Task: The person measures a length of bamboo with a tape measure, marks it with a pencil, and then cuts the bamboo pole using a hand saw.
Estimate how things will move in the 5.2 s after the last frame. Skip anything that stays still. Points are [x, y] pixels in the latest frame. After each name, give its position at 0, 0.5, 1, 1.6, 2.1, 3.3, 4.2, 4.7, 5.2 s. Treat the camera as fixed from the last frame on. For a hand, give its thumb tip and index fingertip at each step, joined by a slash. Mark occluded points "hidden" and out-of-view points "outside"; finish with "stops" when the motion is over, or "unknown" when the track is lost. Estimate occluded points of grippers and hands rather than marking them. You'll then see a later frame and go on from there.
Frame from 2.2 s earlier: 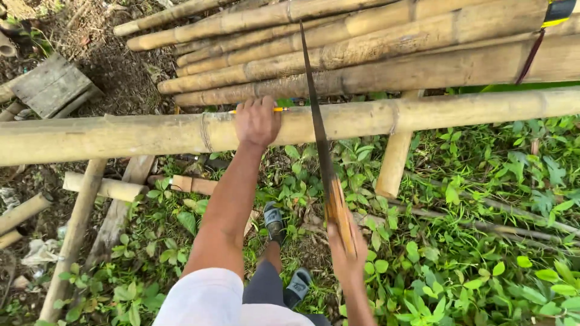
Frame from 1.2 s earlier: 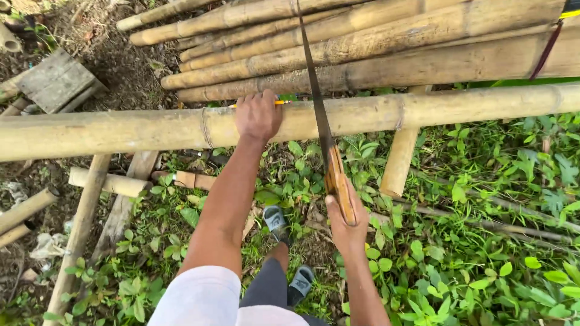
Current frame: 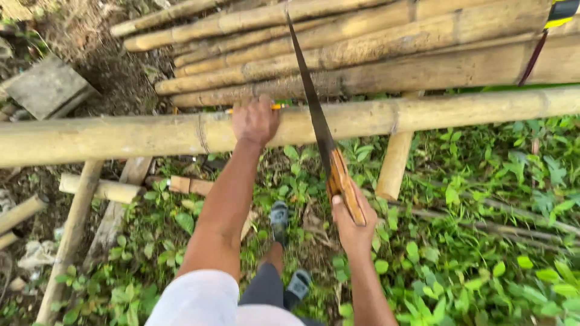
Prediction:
hand saw with wooden handle: [322, 133] [333, 221] [327, 209] [328, 201] [331, 191] [325, 198] [318, 125] [316, 126] [315, 139]
yellow pencil: [255, 109] [248, 97] [241, 87] [245, 98] [248, 94] [238, 86] [251, 94] [248, 91] [245, 102]
left hand: [275, 104]/[265, 102] [266, 94]/[258, 91] [262, 89]/[255, 85] [265, 98]/[255, 91] [264, 95]/[258, 96] [263, 89]/[253, 88] [270, 96]/[260, 100] [266, 93]/[258, 92] [270, 97]/[255, 97]
right hand: [336, 198]/[348, 178] [341, 277]/[354, 256] [335, 284]/[350, 262] [338, 264]/[353, 245] [339, 255]/[353, 236] [336, 263]/[348, 241] [329, 201]/[338, 182] [326, 209]/[340, 188] [328, 216]/[339, 195]

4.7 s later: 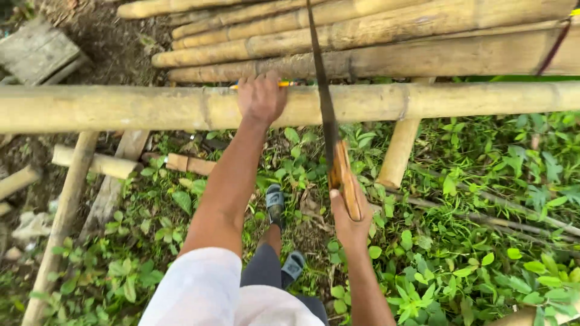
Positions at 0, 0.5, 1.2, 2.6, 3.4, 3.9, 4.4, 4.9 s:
hand saw with wooden handle: [329, 122] [327, 135] [326, 143] [326, 137] [333, 175] [322, 113] [327, 125] [345, 213]
yellow pencil: [262, 85] [258, 96] [250, 68] [256, 90] [258, 89] [257, 95] [262, 93] [261, 90]
left hand: [280, 88]/[272, 87] [283, 91]/[268, 91] [279, 77]/[264, 73] [277, 88]/[266, 87] [282, 89]/[270, 87] [281, 96]/[269, 95] [286, 94]/[271, 95] [285, 91]/[272, 89]
right hand: [336, 205]/[350, 185] [338, 212]/[349, 192] [333, 222]/[345, 203] [337, 210]/[350, 191] [344, 244]/[355, 224] [331, 184]/[338, 166] [337, 197]/[348, 178] [346, 232]/[353, 215]

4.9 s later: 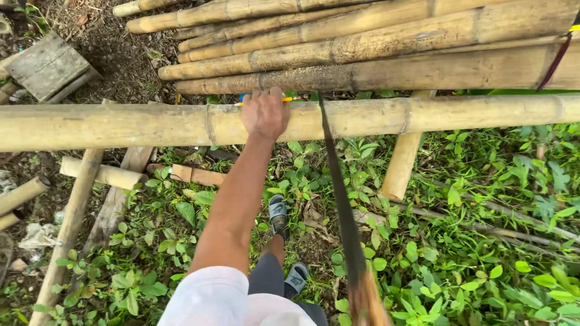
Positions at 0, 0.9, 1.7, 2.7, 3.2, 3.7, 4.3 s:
hand saw with wooden handle: [348, 225] [327, 121] [335, 168] [328, 128] [336, 174] [345, 219] [336, 225]
left hand: [289, 103]/[277, 101] [285, 99]/[277, 102] [287, 95]/[276, 91] [284, 95]/[274, 93] [287, 95]/[273, 90] stops
right hand: [349, 244]/[356, 227] [335, 189]/[343, 170] [341, 239]/[353, 217] [332, 202]/[343, 185] [345, 246]/[354, 232] [336, 240]/[346, 221] [341, 270]/[351, 252]

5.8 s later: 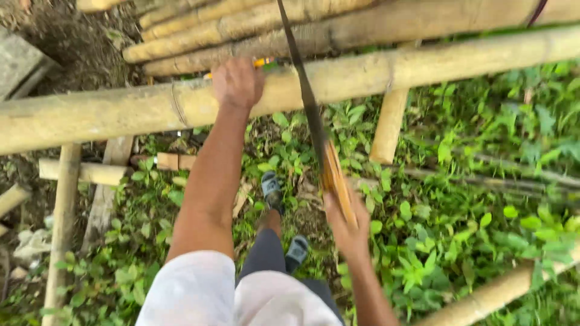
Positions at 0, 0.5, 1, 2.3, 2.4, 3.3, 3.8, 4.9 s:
hand saw with wooden handle: [315, 127] [316, 96] [317, 102] [322, 98] [319, 110] [337, 189] [338, 193] [317, 141]
yellow pencil: [238, 69] [247, 72] [254, 87] [257, 83] [249, 78] [249, 80] [248, 77] [245, 82]
left hand: [268, 70]/[250, 66] [271, 73]/[259, 74] [272, 90]/[264, 92] [276, 80]/[265, 78] [277, 80]/[264, 74] [269, 78]/[260, 78] [270, 78]/[261, 80] [265, 84]/[254, 81]
right hand: [330, 204]/[340, 184] [331, 169]/[335, 149] [332, 177]/[338, 157] [331, 167]/[339, 147] [331, 184]/[341, 163] [344, 234]/[355, 214] [336, 219]/[343, 200] [327, 217]/[338, 194]

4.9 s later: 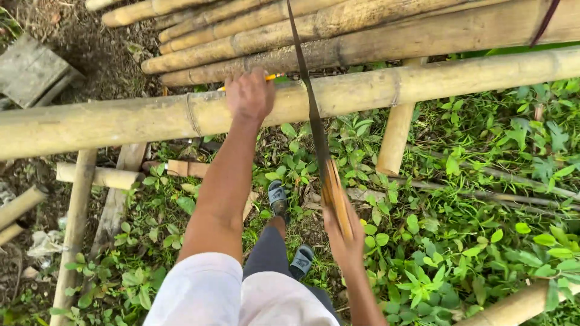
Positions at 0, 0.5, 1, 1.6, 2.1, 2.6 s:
hand saw with wooden handle: [320, 140] [311, 111] [312, 104] [318, 108] [325, 169] [330, 209]
right hand: [328, 215]/[340, 193] [319, 183]/[328, 165] [319, 174]/[326, 156] [334, 184]/[338, 175] [336, 233]/[342, 218] [342, 282]/[353, 259]

